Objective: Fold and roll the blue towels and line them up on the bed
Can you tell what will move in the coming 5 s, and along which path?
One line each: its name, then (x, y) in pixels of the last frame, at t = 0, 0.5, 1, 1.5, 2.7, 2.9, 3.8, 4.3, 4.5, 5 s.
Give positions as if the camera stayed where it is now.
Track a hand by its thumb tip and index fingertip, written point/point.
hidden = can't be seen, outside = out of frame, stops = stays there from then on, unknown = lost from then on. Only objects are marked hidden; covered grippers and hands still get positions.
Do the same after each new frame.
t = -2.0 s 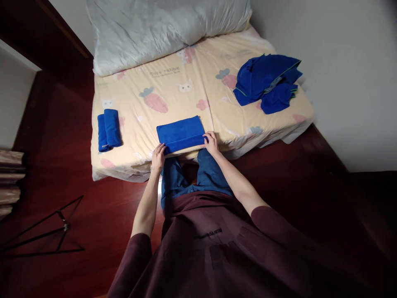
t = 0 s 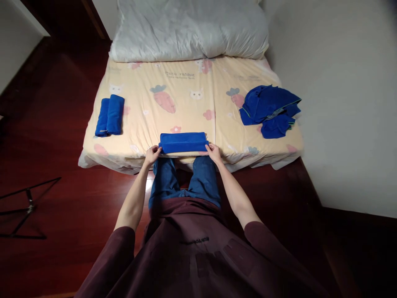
left hand: (162, 147)/(161, 150) (162, 147)/(161, 150) (162, 147)/(160, 147) (163, 149)/(168, 144) (161, 153)/(165, 146) (162, 148)/(163, 145) (160, 143)/(160, 142) (160, 144)/(160, 143) (160, 145)/(159, 142) (173, 153)/(174, 140)
right hand: (206, 145)/(206, 148) (205, 145)/(206, 148) (204, 144)/(207, 148) (205, 146)/(202, 142) (206, 149)/(204, 144) (205, 145)/(205, 146) (202, 141)/(207, 147) (201, 143)/(205, 148) (202, 143)/(206, 141) (193, 152)/(190, 140)

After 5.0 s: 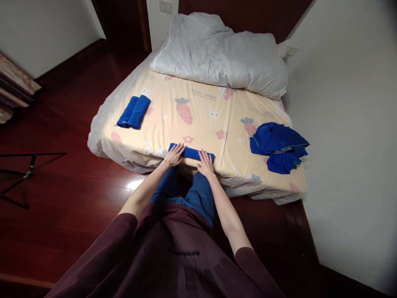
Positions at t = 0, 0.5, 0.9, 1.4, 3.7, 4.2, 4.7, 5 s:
blue towel: (192, 154) (191, 152) (192, 153) (187, 152) (132, 107) (133, 108) (134, 109) (135, 110)
left hand: (180, 158)/(185, 147) (182, 158)/(185, 146) (186, 163)/(194, 152) (192, 163)/(192, 160) (141, 107)/(137, 102) (139, 108)/(135, 106) (143, 114)/(141, 113) (145, 115)/(143, 115)
right hand: (199, 163)/(199, 151) (195, 160)/(199, 150) (192, 162)/(193, 152) (201, 155)/(197, 154) (132, 119)/(136, 121) (134, 124)/(138, 121) unknown

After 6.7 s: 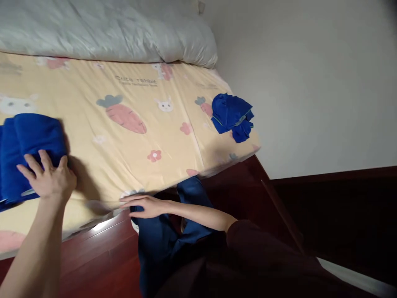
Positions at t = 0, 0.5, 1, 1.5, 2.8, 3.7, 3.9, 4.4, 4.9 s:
blue towel: (42, 149) (47, 157) stops
blue towel: hidden hidden (225, 108) (197, 155) (224, 259) outside outside outside outside
left hand: (75, 166)/(72, 155) (182, 167)/(181, 159) (178, 170)/(178, 161) (181, 168)/(179, 162) outside/(220, 273) unknown
right hand: (128, 213)/(119, 210) (223, 144)/(221, 140) (220, 119)/(219, 116) (194, 195)/(192, 185) (236, 278)/(242, 281) (232, 268)/(234, 272) (226, 257)/(222, 268) (225, 236)/(219, 239) (222, 221)/(214, 222)

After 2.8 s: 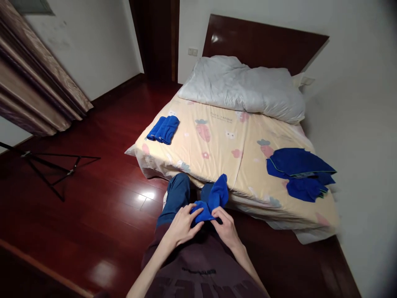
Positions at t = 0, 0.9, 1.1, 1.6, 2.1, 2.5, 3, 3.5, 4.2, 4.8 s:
blue towel: (211, 203) (179, 204) (176, 206) (143, 206) (133, 211) (181, 183) (203, 182) (215, 193) (239, 122) (217, 149)
left hand: (200, 222)/(204, 208) (113, 196)/(122, 185) (112, 194)/(115, 185) (52, 206)/(44, 211) (41, 214)/(35, 218) unknown
right hand: (211, 216)/(213, 221) (212, 228)/(212, 230) (212, 229)/(206, 229) (220, 209)/(215, 208) (224, 203)/(218, 201) (273, 195)/(264, 189) (288, 199)/(285, 198) (305, 215)/(300, 212) (296, 145)/(299, 143) (259, 176)/(255, 174)

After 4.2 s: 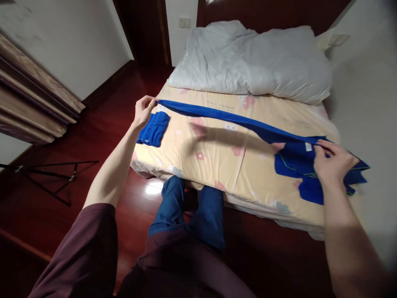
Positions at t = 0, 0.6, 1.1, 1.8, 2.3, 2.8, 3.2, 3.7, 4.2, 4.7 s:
blue towel: (233, 121) (212, 150) (211, 156) (211, 156) (209, 154) (211, 154) (210, 154) (211, 152) (212, 155) (211, 158)
left hand: (157, 98)/(157, 102) (163, 154)/(166, 156) (156, 158)/(159, 161) (194, 147)/(193, 139) (185, 135)/(180, 128) (192, 137)/(188, 129) (207, 156)/(210, 148) (174, 152)/(173, 143) (177, 159)/(173, 151) (203, 200)/(205, 194)
right hand: (313, 145)/(317, 142) (263, 179)/(258, 175) (263, 193)/(257, 190) (207, 152)/(208, 145) (247, 151)/(252, 145) (239, 147)/(247, 140) (208, 155)/(209, 147) (258, 175)/(263, 167) (248, 179)/(254, 173) (212, 215)/(213, 204)

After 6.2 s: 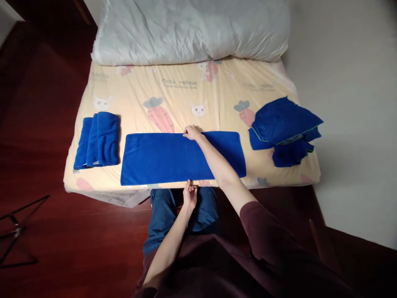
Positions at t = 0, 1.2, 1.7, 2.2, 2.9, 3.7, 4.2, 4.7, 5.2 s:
blue towel: (184, 157) (176, 192) (180, 240) outside (190, 140) (183, 158) (183, 171) (183, 173) (183, 162)
left hand: (190, 178)/(189, 187) (83, 170)/(100, 162) (55, 188)/(60, 182) outside/(113, 292) (116, 108)/(117, 107) (154, 175)/(155, 175) (158, 192)/(157, 192) (160, 192)/(155, 197) (160, 150)/(156, 156)
right hand: (183, 135)/(185, 134) (242, 119)/(242, 110) (276, 184)/(272, 160) (289, 280)/(274, 238) (256, 127)/(258, 118) (206, 173)/(208, 175) (208, 188)/(210, 188) (209, 185)/(210, 187) (201, 146)/(206, 151)

